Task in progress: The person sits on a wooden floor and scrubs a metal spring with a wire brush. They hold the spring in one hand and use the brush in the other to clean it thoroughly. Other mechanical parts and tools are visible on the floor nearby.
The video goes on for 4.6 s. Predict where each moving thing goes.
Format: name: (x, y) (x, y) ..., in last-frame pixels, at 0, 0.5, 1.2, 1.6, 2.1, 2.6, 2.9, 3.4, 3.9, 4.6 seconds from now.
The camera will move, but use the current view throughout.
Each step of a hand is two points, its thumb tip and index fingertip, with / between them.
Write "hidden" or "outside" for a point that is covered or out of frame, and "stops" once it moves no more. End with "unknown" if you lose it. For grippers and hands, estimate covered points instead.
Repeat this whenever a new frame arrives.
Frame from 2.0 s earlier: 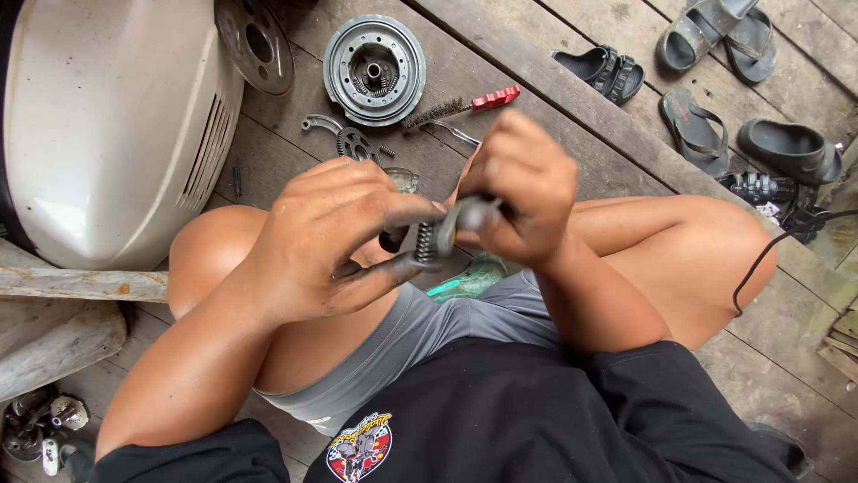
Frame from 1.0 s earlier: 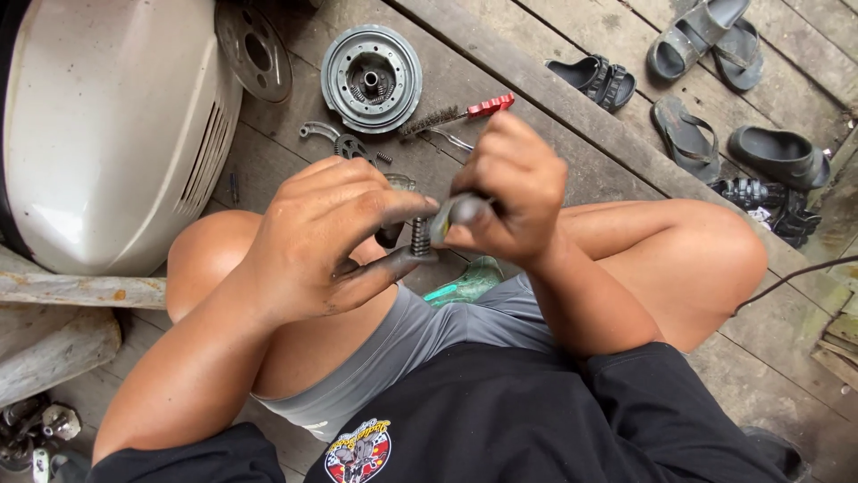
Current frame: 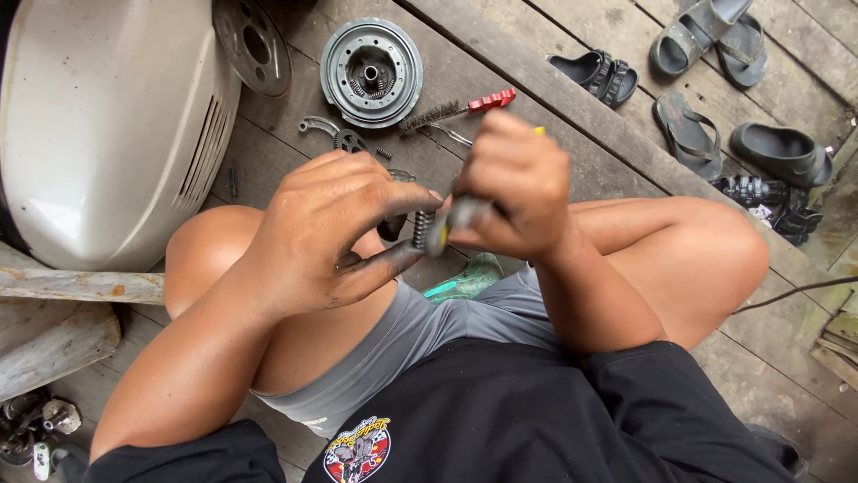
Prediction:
yellow-handled wire brush: (465, 208) (461, 223) (452, 235) (456, 202) (457, 204) (460, 207) (454, 220) (448, 225) (454, 225) (451, 205)
left hand: (431, 238)/(433, 202) (426, 249)/(427, 211) (424, 245)/(426, 211) (422, 249)/(415, 209) (423, 252)/(420, 215) (424, 249)/(425, 215) (416, 243)/(417, 209) (417, 247)/(420, 208) (418, 248)/(419, 202) (417, 239)/(422, 200)
right hand: (454, 222)/(463, 198) (453, 247)/(450, 217) (445, 269)/(441, 232) (451, 228)/(452, 195) (454, 230)/(450, 202) (453, 232)/(452, 203) (448, 240)/(445, 220) (443, 254)/(442, 224) (442, 251)/(453, 222) (445, 221)/(454, 199)

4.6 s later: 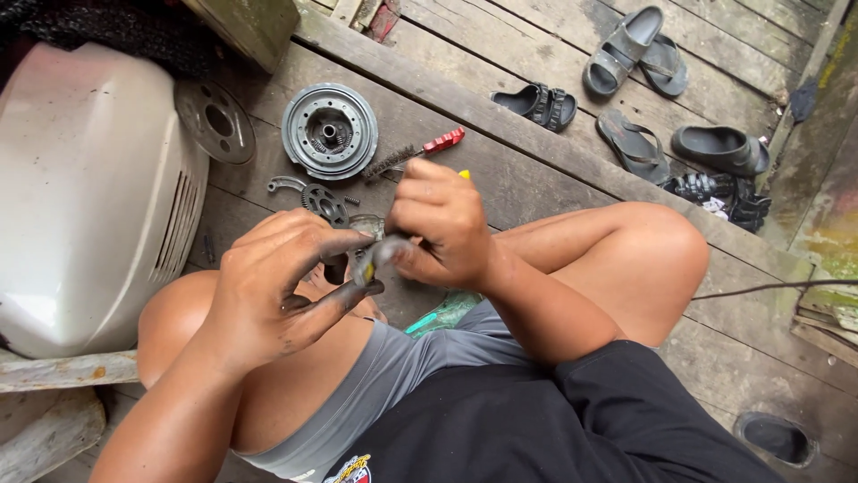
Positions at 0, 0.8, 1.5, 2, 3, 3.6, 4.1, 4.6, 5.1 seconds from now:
small metal coil spring: (361, 262) (367, 258) (369, 248) (379, 234) (377, 244) (385, 253) (377, 250) (377, 249) (375, 257)
yellow-handled wire brush: (393, 241) (404, 245) (406, 233) (421, 217) (410, 224) (408, 256) (403, 249) stops
left hand: (369, 276)/(368, 241) (377, 270)/(369, 236) (382, 266)/(372, 226) (380, 233)/(383, 203) (385, 253)/(378, 216) (384, 259)/(385, 230) (382, 261)/(377, 224) (380, 265)/(376, 226) (380, 272)/(376, 231)
right hand: (384, 257)/(399, 236) (396, 268)/(409, 247) (399, 242)/(411, 236) (378, 244)/(408, 233) (411, 242)/(411, 217) (404, 290)/(407, 246) (405, 277)/(403, 244) stops

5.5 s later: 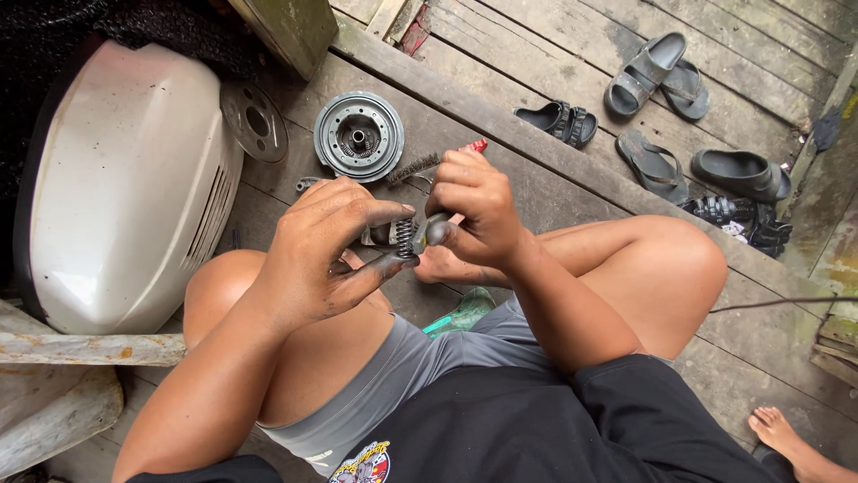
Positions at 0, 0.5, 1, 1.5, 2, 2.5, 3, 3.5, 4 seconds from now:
yellow-handled wire brush: (437, 219) (435, 226) (434, 240) (434, 244) (432, 238) (432, 226) stops
right hand: (435, 234)/(435, 219) (435, 244)/(427, 230) (433, 257)/(426, 243) (432, 263)/(430, 245) (424, 261)/(429, 243) (425, 246)/(432, 231) (425, 251)/(432, 233) (429, 251)/(428, 234) (423, 255)/(426, 239)

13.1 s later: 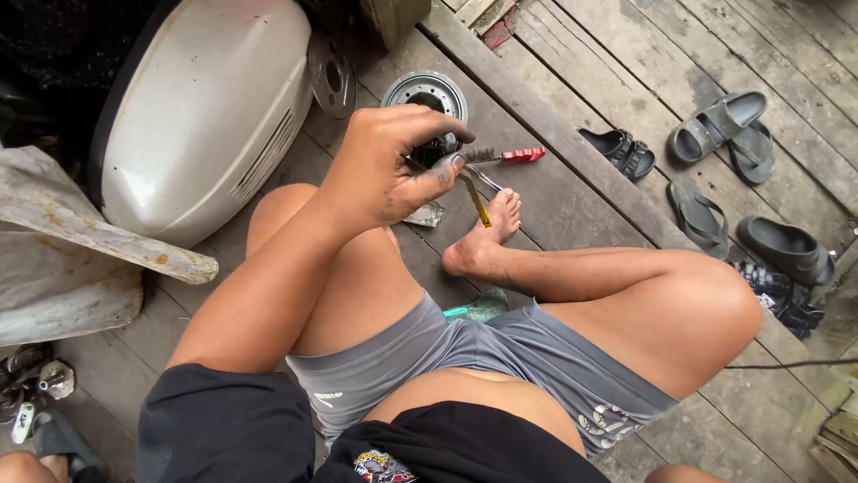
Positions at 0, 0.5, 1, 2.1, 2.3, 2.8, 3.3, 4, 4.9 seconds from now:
small metal coil spring: (449, 145) (452, 150) (448, 151) (453, 132) (459, 129) (467, 137) (446, 153) (479, 172) (465, 167)
yellow-handled wire brush: (471, 188) (474, 191) (472, 196) (503, 147) (497, 153) (513, 156) (499, 159) (525, 144) (510, 189)
left hand: (461, 160)/(473, 140) (459, 167)/(465, 140) (464, 164)/(478, 142) (444, 135)/(468, 101) (465, 154)/(473, 107) (470, 160)/(475, 115) (441, 175)/(458, 128) (465, 198)/(499, 146) (470, 185)/(471, 146)

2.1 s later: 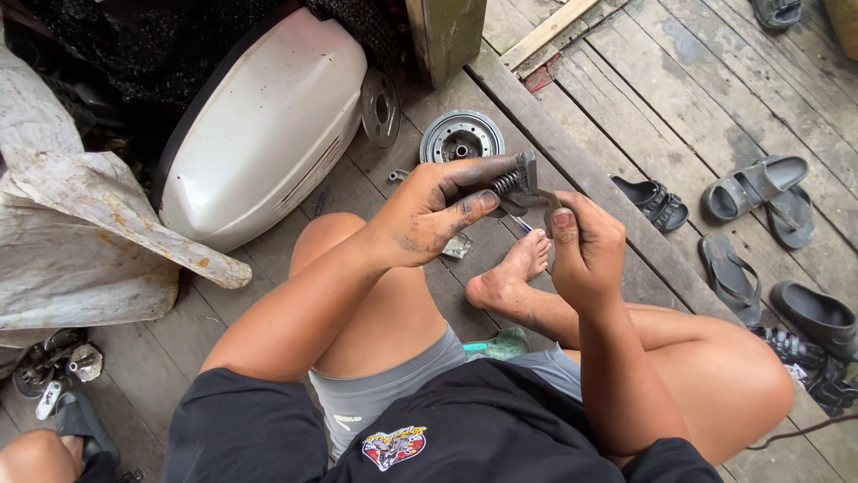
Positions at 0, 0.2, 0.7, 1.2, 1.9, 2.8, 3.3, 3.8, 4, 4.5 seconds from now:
small metal coil spring: (504, 184) (511, 183) (518, 192) (496, 203) (523, 222) (512, 217) (514, 225) stops
yellow-handled wire brush: (547, 199) (542, 205) (557, 210) (544, 212) (568, 197) (550, 239) (557, 237) (558, 226) (566, 220) (557, 233)
left hand: (496, 187)/(521, 158) (514, 207)/(525, 164) (519, 213)/(527, 172) (488, 222)/(511, 183) (506, 243)/(545, 201) (515, 234)/(520, 198) (506, 243)/(521, 205) (508, 245)/(516, 207) (515, 248)/(518, 208) (512, 251)/(521, 214)
right hand: (566, 207)/(538, 199) (554, 216)/(532, 195) (566, 216)/(554, 200) (567, 217)/(553, 201) (528, 227)/(534, 219) (564, 241)/(570, 233) (569, 232)/(572, 230) (571, 232)/(584, 230) (577, 220)/(583, 232) (566, 230)/(577, 236)

